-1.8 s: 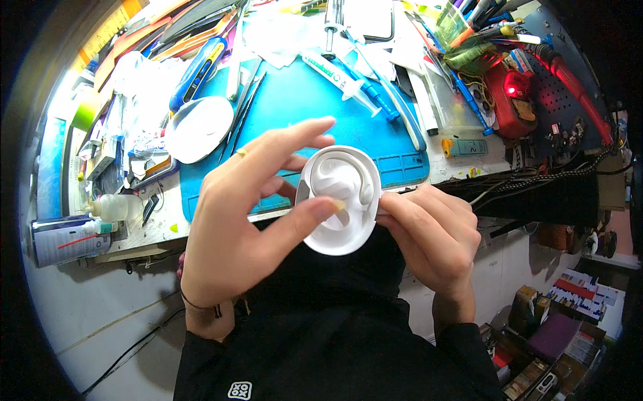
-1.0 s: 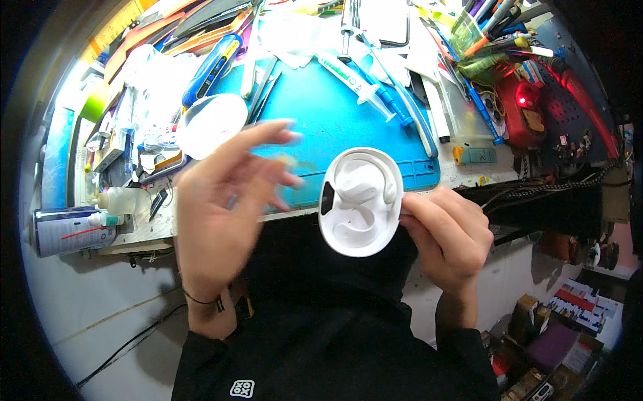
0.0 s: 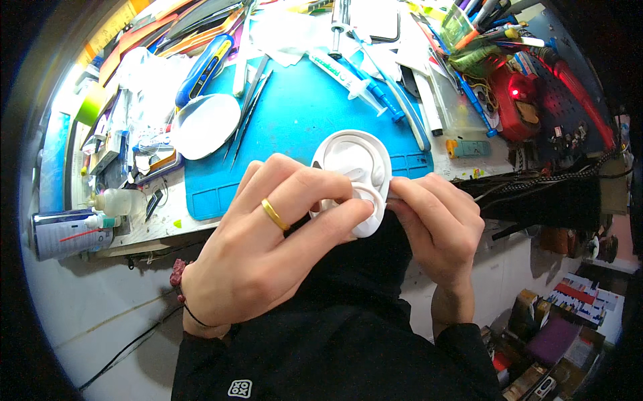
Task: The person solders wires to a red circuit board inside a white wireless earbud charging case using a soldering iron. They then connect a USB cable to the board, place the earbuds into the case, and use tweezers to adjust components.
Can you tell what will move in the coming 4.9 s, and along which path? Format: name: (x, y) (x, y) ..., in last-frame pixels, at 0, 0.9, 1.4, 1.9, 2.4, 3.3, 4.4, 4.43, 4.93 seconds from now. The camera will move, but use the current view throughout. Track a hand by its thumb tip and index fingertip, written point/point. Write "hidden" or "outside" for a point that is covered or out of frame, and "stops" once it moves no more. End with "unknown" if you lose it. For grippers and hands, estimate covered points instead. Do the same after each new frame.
white earbud charging case body: (354, 182) (357, 177) (354, 179) (349, 195) (352, 202) (359, 208) (363, 221) (362, 221) (348, 212)
white ear-hook earbud: (350, 160) (355, 156) (350, 161) (348, 176) (351, 184) (361, 191) (366, 200) (366, 200) (351, 187)
white ear-hook earbud: (354, 197) (349, 203) (355, 204) (345, 212) (351, 222) (355, 230) (358, 241) (358, 241) (339, 231)
white USB cable: (393, 194) (394, 195) (390, 196) (392, 205) (394, 211) (403, 215) (408, 232) (408, 232) (421, 208)
left hand: (329, 242)/(351, 201) (308, 247)/(334, 219) (320, 232)/(340, 209) (335, 206)/(337, 158) (350, 191)/(364, 181) (353, 236)/(363, 191) (354, 248)/(371, 202) (355, 249)/(370, 202) (331, 229)/(337, 178)
right hand: (389, 200)/(390, 179) (391, 200)/(392, 178) (389, 198)/(388, 176) (386, 208)/(388, 187) (385, 216)/(387, 194) (391, 220)/(396, 199) (395, 231)/(400, 212) (395, 232)/(400, 213) (413, 215)/(420, 189)

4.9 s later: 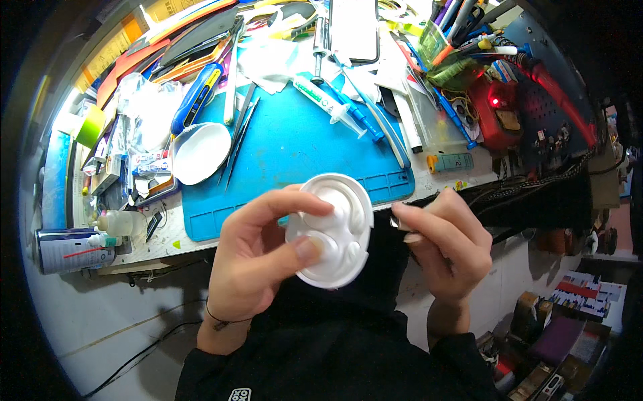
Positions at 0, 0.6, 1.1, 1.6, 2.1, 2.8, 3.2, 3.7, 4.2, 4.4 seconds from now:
white ear-hook earbud: (321, 249) (314, 244) (323, 257) (325, 239) (336, 248) (334, 257) (331, 258) (328, 258) (320, 254) (321, 256)
white USB cable: (401, 224) (380, 238) (378, 243) (378, 226) (386, 229) (387, 238) (386, 242) stops
left hand: (315, 247)/(320, 200) (301, 237)/(311, 196) (321, 271)/(324, 217) (335, 273)/(292, 155) (357, 317)/(323, 155) (349, 329)/(327, 161) (348, 333)/(325, 161) (343, 333)/(323, 161) (338, 333)/(311, 155) (339, 334)/(312, 157)
right hand: (394, 231)/(398, 206) (387, 247)/(389, 224) (382, 252)/(385, 230) (378, 239)/(378, 211) (381, 237)/(386, 213) (378, 246)/(383, 221) (377, 249)/(383, 224) (377, 250)/(381, 224) (388, 243)/(395, 226) (387, 245)/(397, 228)

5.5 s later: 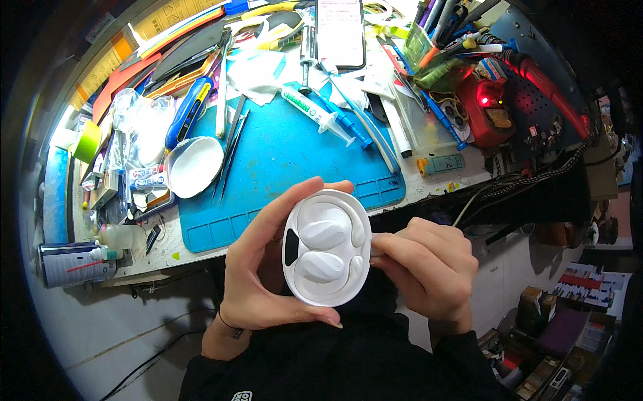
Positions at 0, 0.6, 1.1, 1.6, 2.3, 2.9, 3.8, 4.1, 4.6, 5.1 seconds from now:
white earbud charging case body: (327, 248) (332, 259) (333, 259) (302, 233) (308, 243) (316, 255) (319, 256) (321, 256) (328, 261) (336, 266)
white ear-hook earbud: (325, 229) (330, 243) (330, 243) (297, 210) (304, 220) (312, 234) (315, 236) (316, 239) (324, 245) (331, 251)
white ear-hook earbud: (323, 267) (327, 280) (328, 280) (290, 245) (295, 259) (304, 272) (309, 275) (313, 278) (321, 284) (329, 290)
white USB cable: (377, 253) (383, 261) (388, 262) (387, 232) (362, 250) (366, 263) (369, 263) (377, 258) (385, 267) (392, 269)
left hand: (340, 336)/(317, 175) (341, 344)/(322, 184) (343, 345)/(319, 182) (304, 323)/(287, 161) (306, 332)/(291, 166) (316, 341)/(295, 172) (322, 352)/(306, 174) (333, 348)/(303, 173) unknown
right hand: (366, 260)/(370, 237) (370, 267)/(373, 247) (371, 267)/(377, 244) (386, 242)/(387, 216) (379, 255)/(375, 242) (381, 270)/(373, 257) (386, 280)/(376, 254) (372, 272)/(377, 240) (368, 275)/(375, 250) (373, 277)/(379, 254)

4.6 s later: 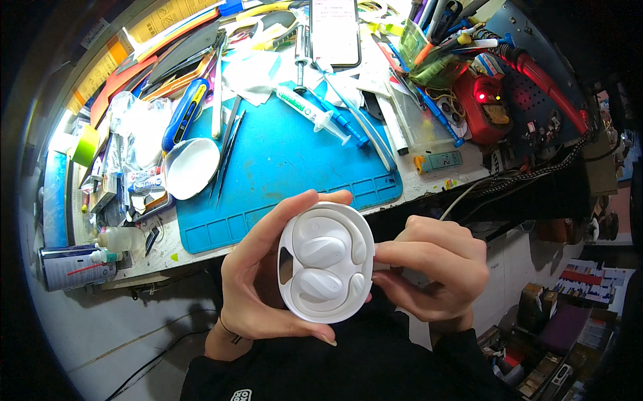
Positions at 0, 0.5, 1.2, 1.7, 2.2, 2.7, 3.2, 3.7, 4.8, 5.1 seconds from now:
white earbud charging case body: (323, 261) (331, 265) (300, 236) (301, 245) (326, 249) (286, 231) (168, 189) (163, 184) (155, 180) (158, 178)
white ear-hook earbud: (318, 245) (326, 250) (293, 220) (293, 227) (319, 235) (279, 219) (161, 181) (155, 174) (150, 168) (148, 168)
white ear-hook earbud: (316, 284) (324, 289) (291, 253) (295, 260) (322, 267) (291, 251) (175, 202) (169, 195) (165, 191) (164, 191)
right hand: (365, 274)/(371, 249) (369, 275)/(375, 253) (405, 258)/(403, 251) (416, 240)/(415, 225) (417, 260)/(418, 248) (297, 262)/(284, 212) (172, 201)/(168, 171) (161, 190)/(166, 168) (161, 187)/(158, 156) (158, 184)/(158, 155)

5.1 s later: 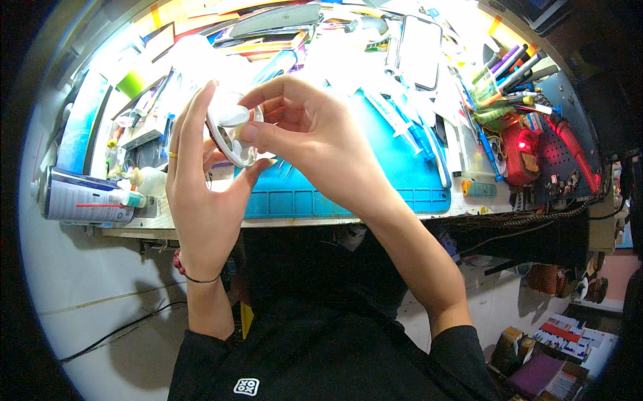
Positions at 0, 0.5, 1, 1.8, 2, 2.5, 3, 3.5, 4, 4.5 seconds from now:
white earbud charging case body: (231, 130) (226, 131) (206, 157) (359, 183) (359, 184) (360, 179) (356, 172) (361, 174) (355, 168) (350, 168)
white ear-hook earbud: (231, 114) (267, 95) (267, 120) (283, 127) stops
white ear-hook earbud: (244, 144) (278, 128) (253, 138) (269, 126) stops
left hand: (259, 158)/(213, 83) (260, 163)/(202, 89) (264, 185)/(178, 101) (381, 237)/(346, 144) (388, 242)/(346, 142) (390, 236)/(336, 149) (389, 217)/(334, 146) (390, 226)/(339, 145) (384, 202)/(335, 141) (368, 196)/(333, 141)
right hand: (242, 134)/(243, 106) (268, 112)/(273, 93) (271, 123)/(263, 119) (388, 207)/(395, 185) (392, 212)/(395, 191) (382, 213)/(388, 190) (375, 213)/(376, 188) (383, 211)/(384, 188) (374, 214)/(375, 191) (371, 217)/(369, 200)

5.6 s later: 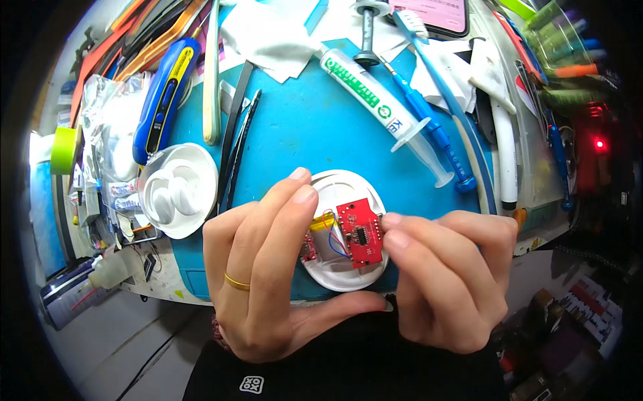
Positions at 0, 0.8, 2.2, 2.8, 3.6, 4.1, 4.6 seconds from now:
white earbud charging case body: (344, 231) (335, 242) (339, 246) (337, 245) (355, 234) (369, 244) (370, 238)
left hand: (377, 300)/(300, 185) (374, 334)/(273, 190) (350, 324)/(305, 215) (350, 322)/(306, 219) (370, 287)/(349, 238) (374, 287)/(371, 255) (372, 285)/(370, 251)
right hand: (411, 251)/(396, 233) (367, 282)/(386, 247) (364, 290)/(407, 242) (364, 281)/(402, 243) (436, 260)/(427, 253) (279, 123)/(239, 122) (281, 109)/(242, 119)

